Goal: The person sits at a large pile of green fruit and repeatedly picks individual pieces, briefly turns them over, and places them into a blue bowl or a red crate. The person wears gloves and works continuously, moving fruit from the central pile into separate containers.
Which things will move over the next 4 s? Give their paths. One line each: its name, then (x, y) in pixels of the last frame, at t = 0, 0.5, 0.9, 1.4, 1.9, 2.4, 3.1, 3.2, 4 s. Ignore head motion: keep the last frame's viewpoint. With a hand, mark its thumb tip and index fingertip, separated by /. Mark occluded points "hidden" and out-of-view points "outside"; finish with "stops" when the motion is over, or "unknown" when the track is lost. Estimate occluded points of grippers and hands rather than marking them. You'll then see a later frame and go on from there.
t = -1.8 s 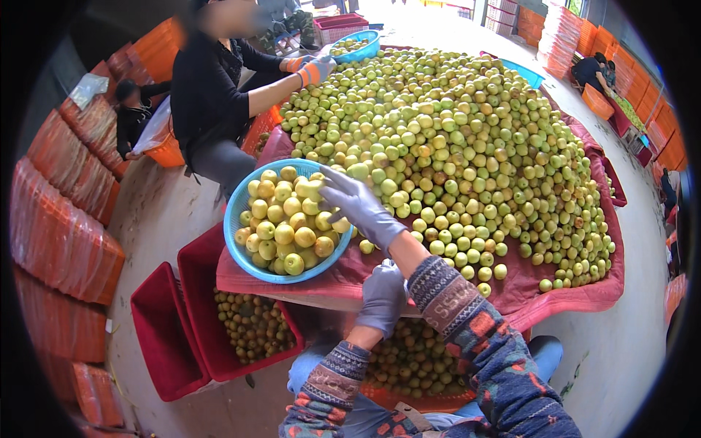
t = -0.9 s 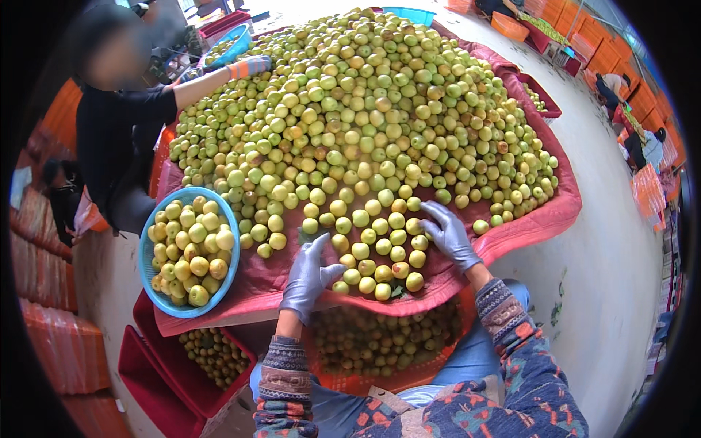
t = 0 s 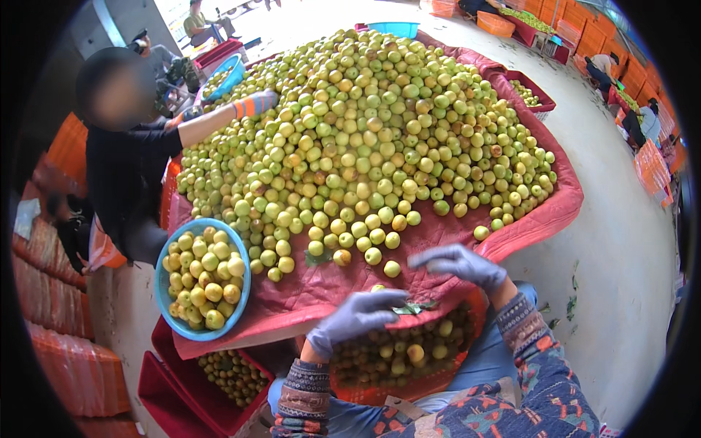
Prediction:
bunch of green fruit: hidden hidden (382, 249) (382, 255) (382, 261) (382, 267) stops
left hand: (393, 319)/(402, 296) (321, 266)/(301, 249) (341, 277)/(323, 259) (337, 286)/(313, 256) (337, 284)/(317, 260) (343, 301)/(338, 268) (359, 295)/(356, 263) (361, 297)/(361, 267) (339, 294)/(335, 273)
right hand: (429, 274)/(415, 265) (350, 197)/(350, 170) (370, 240)/(376, 219) (310, 201)/(314, 193) (301, 208)/(284, 202) (379, 197)/(364, 189) (417, 239)/(404, 230) (415, 236)/(405, 227) (395, 239)/(393, 233)

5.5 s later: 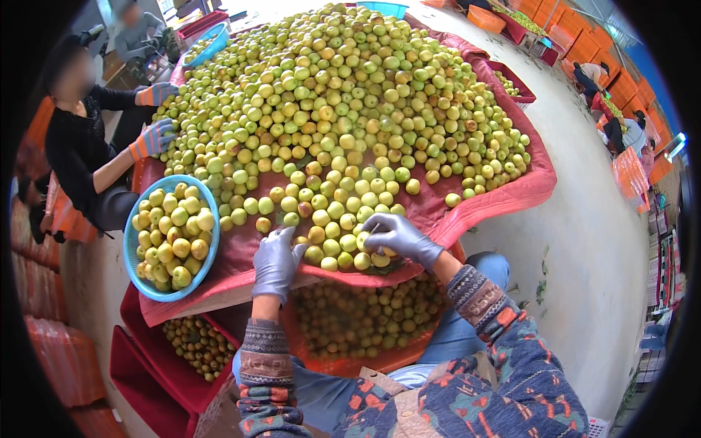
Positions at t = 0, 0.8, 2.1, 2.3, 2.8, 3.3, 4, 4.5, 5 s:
bunch of green fruit: (345, 230) (345, 230) (345, 230) (345, 230) (358, 234) (389, 284) hidden hidden hidden
bunch of green fruit: hidden hidden hidden hidden hidden hidden (331, 212) (348, 233) (348, 233)
left hand: (306, 245)/(292, 229) (319, 247)/(311, 238) (313, 239)/(305, 232) (322, 255)/(309, 222) (333, 256)/(320, 207) (376, 289)/(379, 252) (308, 239)/(291, 202) (299, 243)/(280, 204) (312, 255)/(298, 214)
right hand: (363, 239)/(360, 231) (362, 218)/(352, 225) (231, 191)/(227, 174) (322, 228)/(312, 205) (383, 214)/(377, 203) (395, 263)/(379, 255) (329, 219)/(323, 192) (374, 175)/(376, 145) (403, 196)/(404, 181)

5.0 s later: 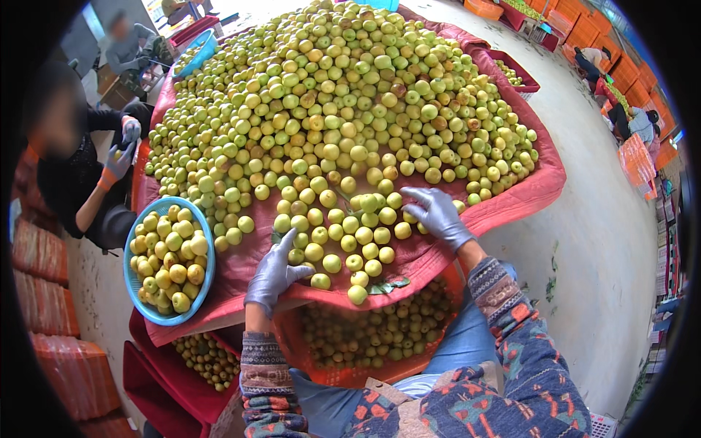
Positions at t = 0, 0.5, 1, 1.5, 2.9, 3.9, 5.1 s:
bunch of green fruit: (350, 239) (350, 239) (350, 239) (350, 239) (350, 239) (351, 253) (362, 247)
green leaf: (396, 284) (396, 284) (393, 279) (475, 274) hidden hidden hidden
left hand: (311, 272)/(295, 229) (311, 268)/(296, 228) (308, 255)/(296, 227) (300, 247)/(290, 227) (319, 243)/(315, 234) (322, 260)/(318, 232) (327, 260)/(328, 232)
right hand: (404, 206)/(404, 189) (354, 212)/(351, 207) (400, 278)/(405, 273) (474, 274)/(472, 265) (266, 245)/(253, 228) (357, 225)/(351, 218) (402, 211)/(405, 202)

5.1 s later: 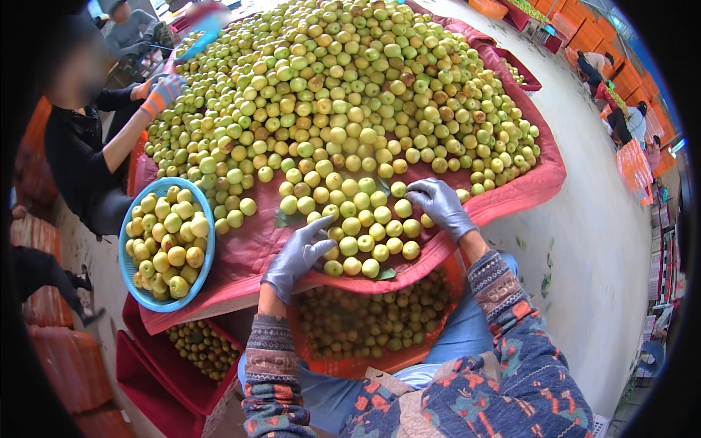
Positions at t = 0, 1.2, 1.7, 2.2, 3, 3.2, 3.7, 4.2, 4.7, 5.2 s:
bunch of green fruit: hidden (349, 197) (346, 204) (355, 234) stops
pair of yellow-green fruits: hidden hidden hidden hidden hidden hidden hidden (342, 190) (307, 212) (144, 240)
left hand: (333, 244)/(333, 216) (301, 214)/(293, 196) (287, 217)/(274, 201) (321, 229)/(310, 198) (336, 246)/(327, 213) (325, 248)/(318, 214) (297, 249)/(277, 214) (298, 251)/(288, 231) (307, 246)/(295, 229) (303, 238)/(307, 221)
right hand: (408, 197)/(410, 189) (364, 130)/(365, 121) (311, 177)/(313, 158) (383, 158)/(382, 155) (372, 210)/(371, 198) (355, 250)/(344, 233) (373, 202)/(364, 201) (345, 191)/(336, 182) (298, 206)/(280, 195) (149, 252)/(132, 238)

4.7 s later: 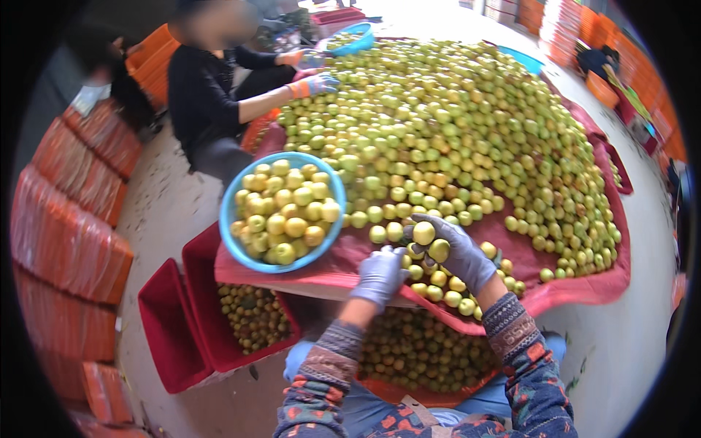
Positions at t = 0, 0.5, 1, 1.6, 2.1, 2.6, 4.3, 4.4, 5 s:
bunch of green fruit: (449, 279) (449, 279) (449, 279) (449, 279) (472, 292) (486, 335) hidden hidden hidden
pair of yellow-green fruits: (430, 241) (263, 200) hidden hidden hidden hidden hidden hidden hidden
left hand: (408, 270)/(403, 252) (408, 262)/(415, 249) (408, 262)/(400, 244) (406, 276)/(402, 237) (441, 299)/(444, 257) (454, 345)/(475, 314) (419, 274)/(414, 267) (419, 274)/(413, 266) (414, 271)/(407, 272)
right hand: (426, 234)/(412, 217) (262, 212)/(250, 192) (385, 178)/(390, 160) (502, 240)/(503, 228) (479, 280)/(467, 265) (498, 327)/(482, 316) (414, 244)/(409, 236) (414, 241)/(409, 235) (410, 245)/(402, 240)

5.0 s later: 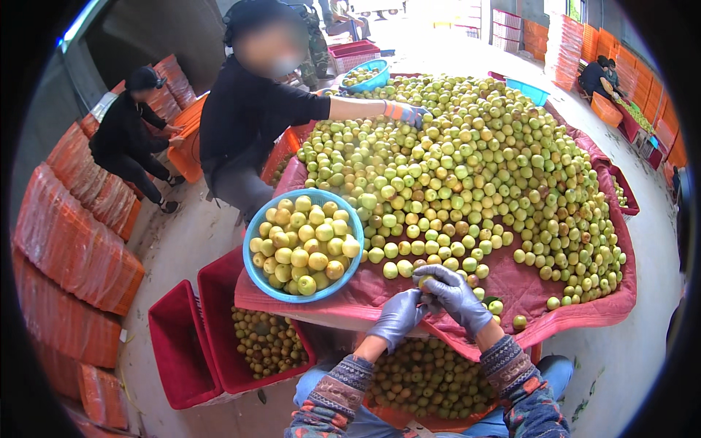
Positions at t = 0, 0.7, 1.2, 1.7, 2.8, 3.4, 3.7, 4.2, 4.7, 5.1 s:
bunch of green fruit: hidden hidden (469, 292) (469, 292) (469, 292) (469, 292) (469, 292) (469, 292) (469, 292) (485, 316)
yellow-brown fruit: (427, 285) (406, 274) hidden hidden hidden hidden hidden hidden hidden hidden
bunch of green leaves: hidden hidden hidden (485, 346) (499, 308) (471, 336) (446, 297) (585, 350) (574, 347) (574, 347)
left hand: (427, 304)/(420, 304) (425, 302)/(416, 298) (408, 292)/(398, 270) (420, 285)/(410, 254) (418, 295)/(415, 274) (435, 298)/(431, 296) (433, 287)/(431, 288) (434, 296)/(431, 277) (443, 320)/(443, 281) (467, 327)/(468, 294)
right hand: (425, 279)/(417, 274) (403, 267)/(395, 265) (354, 259)/(346, 225) (482, 263)/(478, 254) (504, 314)/(505, 311) (478, 335)/(480, 332) (449, 304)/(447, 281) (587, 357)/(591, 342) (505, 317)/(517, 293) (484, 307)/(481, 286)

